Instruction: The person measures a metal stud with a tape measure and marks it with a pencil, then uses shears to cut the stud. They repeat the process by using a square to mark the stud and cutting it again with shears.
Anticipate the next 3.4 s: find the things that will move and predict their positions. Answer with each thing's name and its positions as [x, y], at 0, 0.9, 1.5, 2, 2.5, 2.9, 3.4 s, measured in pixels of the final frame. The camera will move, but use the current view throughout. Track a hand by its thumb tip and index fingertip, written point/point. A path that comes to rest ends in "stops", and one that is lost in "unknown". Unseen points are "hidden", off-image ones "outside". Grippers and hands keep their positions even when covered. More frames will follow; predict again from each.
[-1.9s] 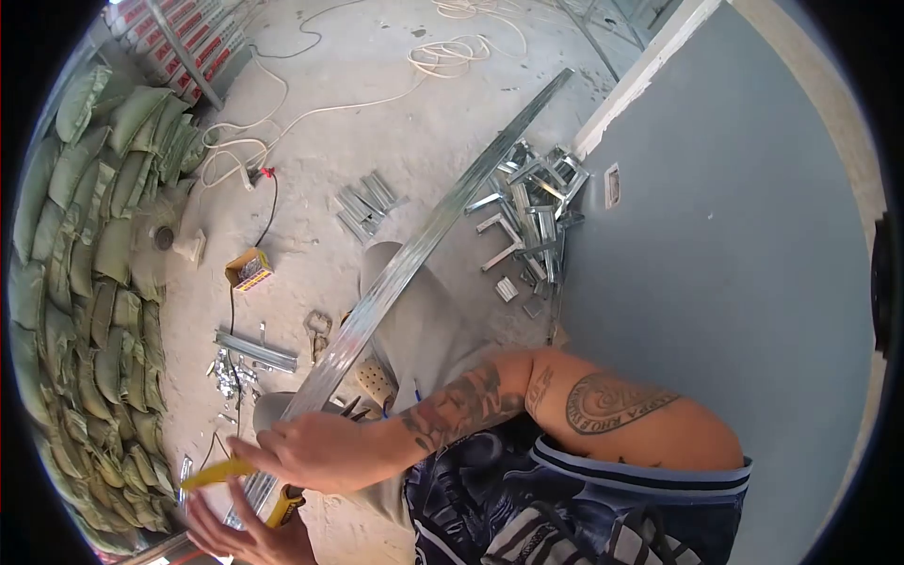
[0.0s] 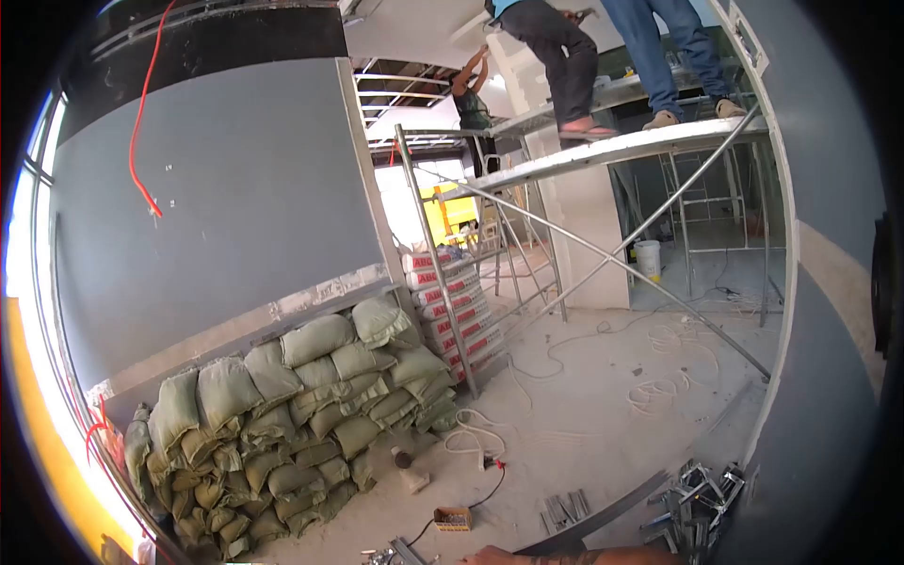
long metal stud: [600, 520] [575, 549] [565, 551] outside outside outside outside
yellow-handled shears: hidden [401, 411] [460, 410] [391, 492] [393, 558] [374, 564] outside
left hand: outside/[316, 564] [392, 361]/[357, 291] [486, 352]/[462, 278] [365, 451]/[396, 420] [386, 511]/[391, 511] [366, 515]/[373, 523] [374, 527]/[378, 542]

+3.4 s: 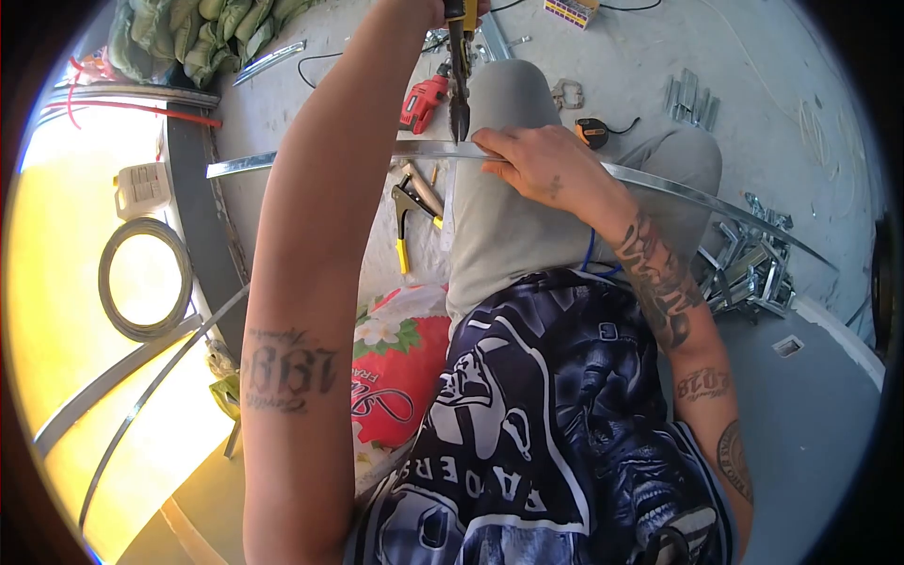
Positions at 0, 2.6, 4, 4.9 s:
long metal stud: [586, 167] [586, 152] [739, 123] [749, 192]
yellow-handled shears: [460, 49] [475, 65] [494, 178] [516, 183]
left hand: outside outside [443, 198]/[447, 192] [479, 232]/[533, 152]
right hand: [485, 173]/[485, 143] [509, 162]/[520, 120] [557, 81]/outside [525, 137]/[474, 54]

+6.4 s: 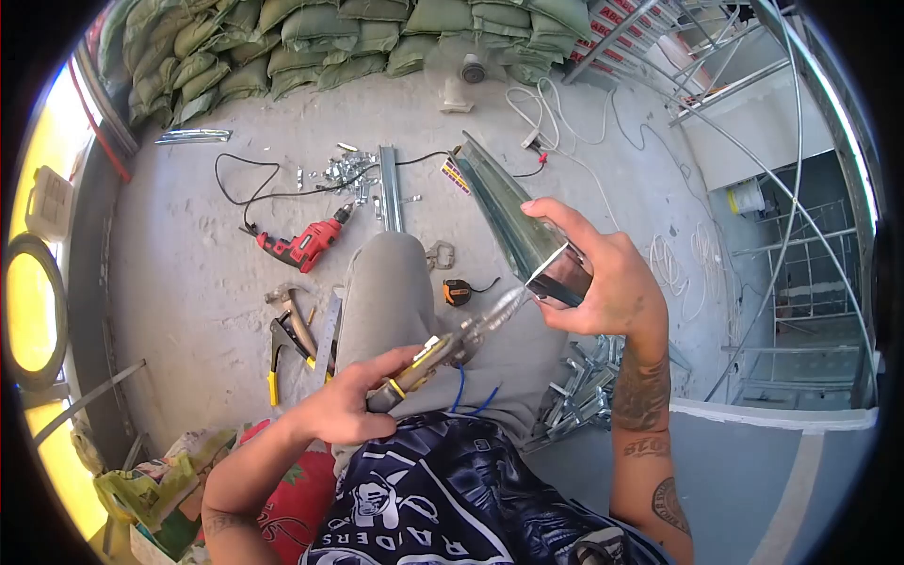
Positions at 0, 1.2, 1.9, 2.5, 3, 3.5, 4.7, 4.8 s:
long metal stud: [565, 282] [540, 319] [512, 328] [506, 341] [588, 357] [554, 377] [527, 370] [528, 371]
yellow-handled shears: [449, 346] [450, 371] [437, 362] [430, 359] [315, 313] [322, 281] [554, 368] [548, 376]
left hand: [389, 427]/[431, 355] [421, 435]/[419, 416] [413, 414]/[406, 401] [407, 402]/[396, 390] [336, 345]/[332, 350] [338, 296]/[340, 305] [332, 285]/[334, 272] [330, 281]/[331, 272]
right hand: [547, 304]/[533, 204] [527, 334]/[499, 251] [502, 358]/[464, 282] [495, 361]/[467, 292] [435, 364]/[417, 324] [410, 399]/[385, 363] [544, 372]/[551, 341] [539, 378]/[543, 349]

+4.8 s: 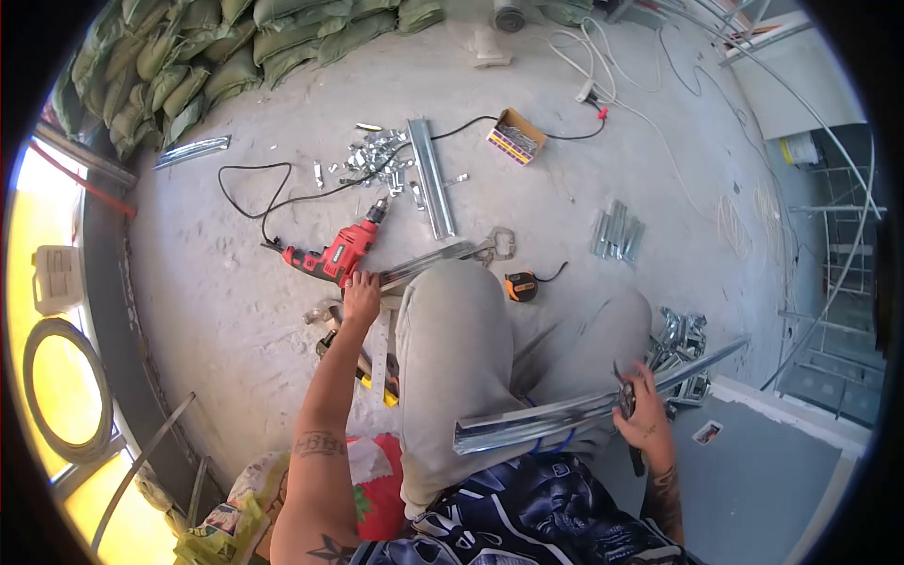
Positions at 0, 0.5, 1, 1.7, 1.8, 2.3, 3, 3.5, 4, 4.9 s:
long metal stud: [607, 403] [606, 400] [607, 401] [601, 395] [598, 399] [583, 365] [643, 446] [591, 362] [524, 356] [530, 347]
yellow-handled shears: [629, 410] [615, 405] [615, 403] [611, 398] [609, 403] [605, 387] [475, 488] [329, 400] [327, 392] [327, 392]
short metal stud piece: [420, 264] [414, 201] [434, 162] [302, 248] [266, 289] [261, 320] stops
short metal stud piece: [431, 178] [431, 178] [432, 157] [297, 250] [263, 291] [260, 324] stops
left hand: [375, 291]/[374, 279] [397, 236]/[392, 233] [453, 218]/[416, 188] [344, 299]/[324, 281] [311, 323]/[291, 317] [271, 350]/[258, 359] [484, 520]/[403, 407] [356, 404]/[325, 412] [352, 352]/[337, 349] [365, 354]/[365, 353]
right hand: [618, 410]/[625, 378] [607, 414]/[612, 382] [608, 414]/[613, 381] [601, 410]/[609, 379] [604, 410]/[611, 379] [596, 384]/[603, 353] [581, 460]/[601, 367] [589, 364]/[599, 350] [526, 381]/[521, 335] [530, 297]/[515, 271]

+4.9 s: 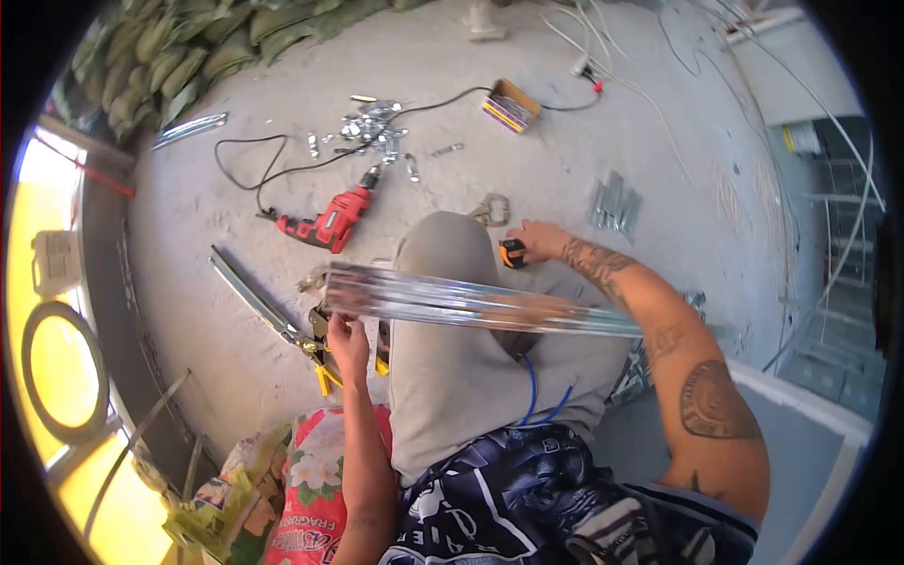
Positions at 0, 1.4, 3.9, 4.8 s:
long metal stud: [523, 311] [559, 294] [676, 324] [512, 305]
orange and black tape measure: [514, 253] [618, 343] hidden [651, 356]
left hand: [355, 317]/[356, 316] [254, 312]/[260, 284] [569, 347]/[570, 331] [224, 297]/[221, 297]
right hand: [523, 263]/[508, 237] [668, 332]/[640, 317] [605, 411]/[588, 383] [637, 336]/[643, 344]

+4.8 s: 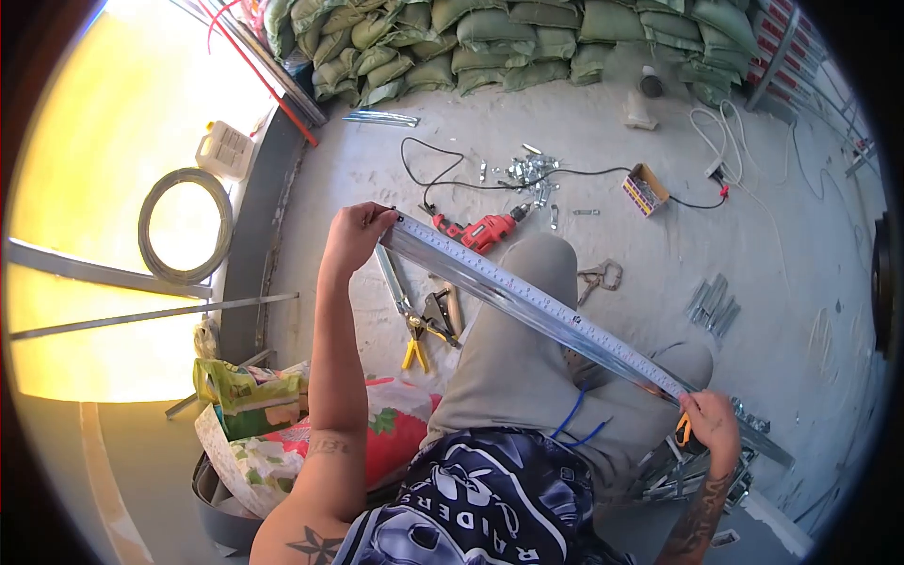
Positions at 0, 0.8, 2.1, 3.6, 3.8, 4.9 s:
long metal stud: [593, 353] [581, 354] [604, 369] [571, 345] stops
orange and black tape measure: [691, 431] [673, 416] [666, 419] [694, 390] [685, 333] [629, 325]
short orange pencil: hidden [350, 223] [571, 337] [486, 352] hidden hidden
left hand: [391, 215]/[386, 218] [363, 218]/[360, 216] [574, 338]/[575, 334] [483, 355]/[481, 349] [401, 299]/[399, 275] [474, 331]/[462, 329]
right hand: [682, 397]/[686, 412] [674, 373]/[683, 396] [669, 379]/[677, 399] [676, 348]/[684, 342] [674, 286]/[677, 283] [621, 303]/[624, 286]

